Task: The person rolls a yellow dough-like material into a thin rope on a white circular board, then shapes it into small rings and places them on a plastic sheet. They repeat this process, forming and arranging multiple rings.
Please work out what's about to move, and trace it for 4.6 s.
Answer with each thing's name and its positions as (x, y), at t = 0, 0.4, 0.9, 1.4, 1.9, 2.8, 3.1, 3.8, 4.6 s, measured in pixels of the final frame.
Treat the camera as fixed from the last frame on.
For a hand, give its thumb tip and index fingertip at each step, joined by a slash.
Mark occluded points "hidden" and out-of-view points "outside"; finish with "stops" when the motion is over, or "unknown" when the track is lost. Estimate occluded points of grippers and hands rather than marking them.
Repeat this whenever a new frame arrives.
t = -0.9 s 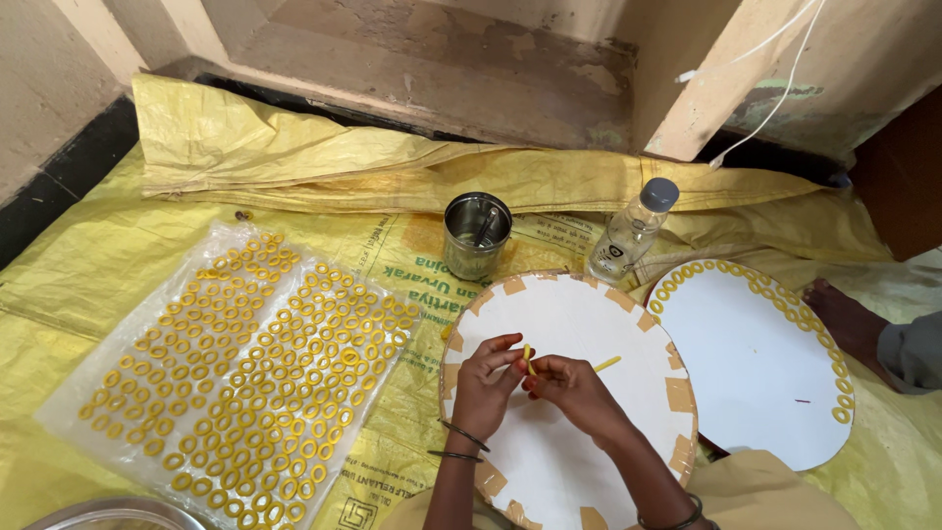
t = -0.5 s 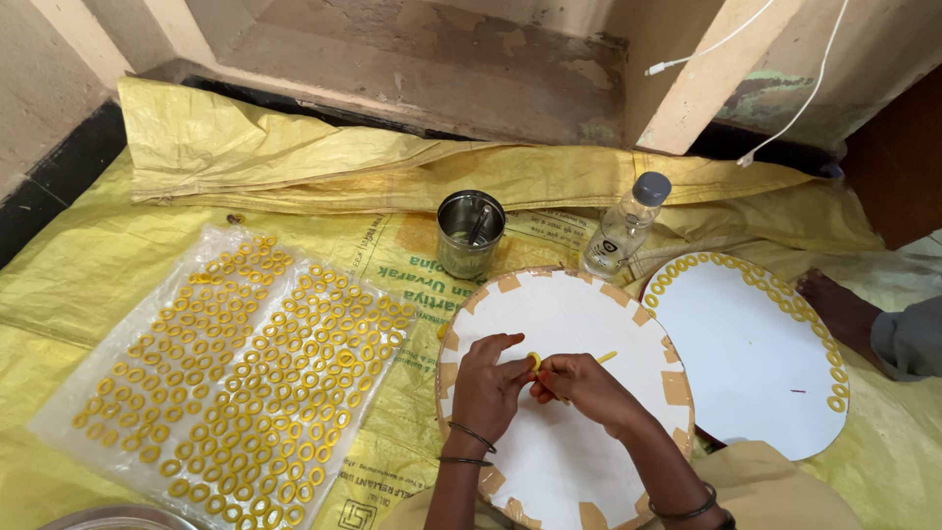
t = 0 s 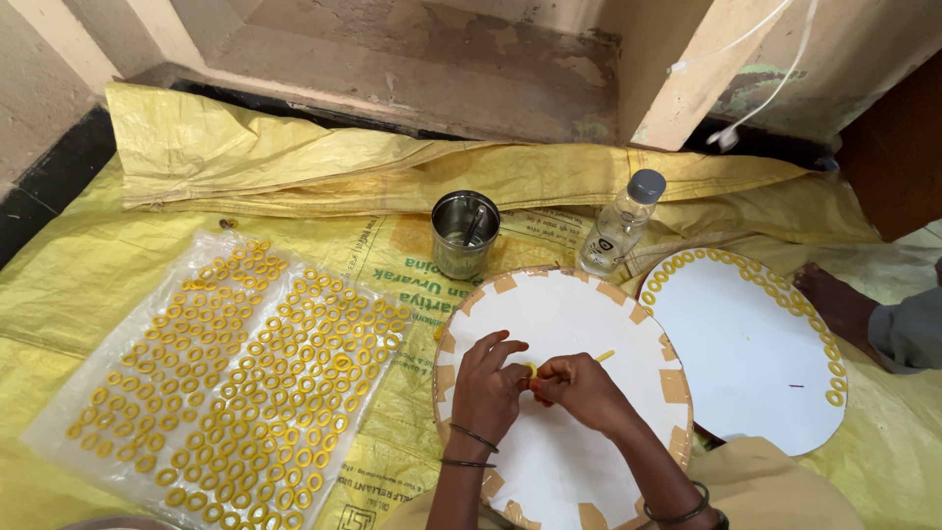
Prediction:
yellow dough rope: (601, 358) (604, 355) (590, 364) (591, 364) (592, 364) (589, 364) (588, 365) (539, 360) (549, 400)
small yellow dough ring: (528, 371) (509, 350) (495, 345) (482, 340) (476, 339) (492, 348) stops
left hand: (524, 380)/(525, 378) (513, 361)/(508, 356) (495, 368)/(491, 359) (473, 348)/(483, 331) (478, 341)/(481, 343) (522, 377)/(523, 366) (512, 368)/(512, 360) (516, 361)/(522, 362) (523, 371)/(527, 357)
right hand: (533, 384)/(535, 393) (543, 360)/(538, 361) (523, 368)/(525, 359) (518, 368)/(522, 360) (518, 368)/(521, 360) (525, 380)/(532, 349) (526, 383)/(527, 369) (535, 372)/(534, 361) (534, 375)/(529, 384)

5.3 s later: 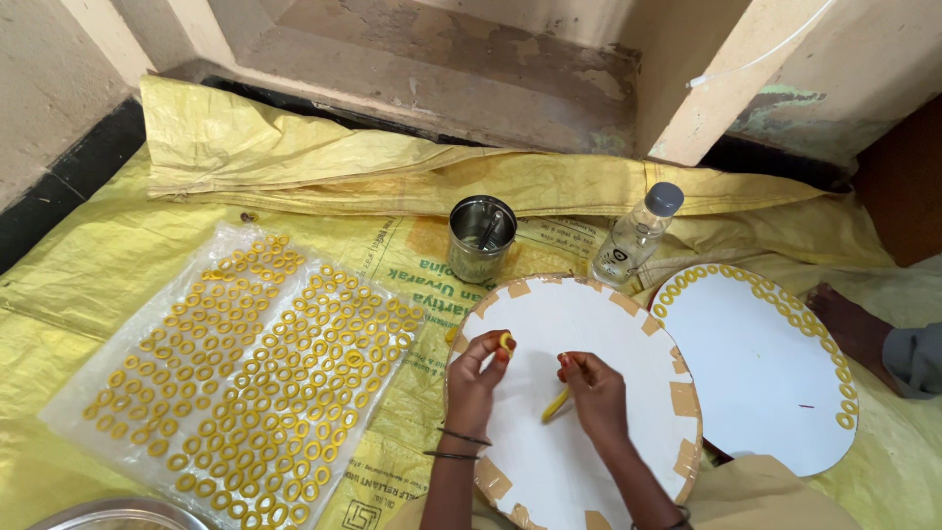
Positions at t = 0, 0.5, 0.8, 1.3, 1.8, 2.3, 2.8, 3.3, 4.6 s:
yellow dough rope: (556, 403) (532, 407) (531, 408) (531, 409) (531, 409) (533, 408) (549, 407) (531, 386) (532, 367)
small yellow dough ring: (505, 342) (493, 345) (491, 348) (487, 348) (489, 358) (482, 355) hidden hidden hidden
left hand: (510, 350)/(515, 344) (496, 358)/(492, 356) (496, 364)/(497, 347) (491, 364)/(495, 346) (482, 369)/(490, 366) (489, 360)/(481, 362) (498, 360)/(495, 356) (524, 370)/(526, 368) (527, 363)/(533, 357)
right hand: (565, 361)/(560, 360) (551, 376)/(552, 373) (550, 375)/(550, 373) (549, 375)/(551, 373) (550, 375)/(551, 375) (553, 371)/(554, 369) (553, 374)/(538, 360) (529, 403)/(522, 386) (532, 387)/(527, 386)

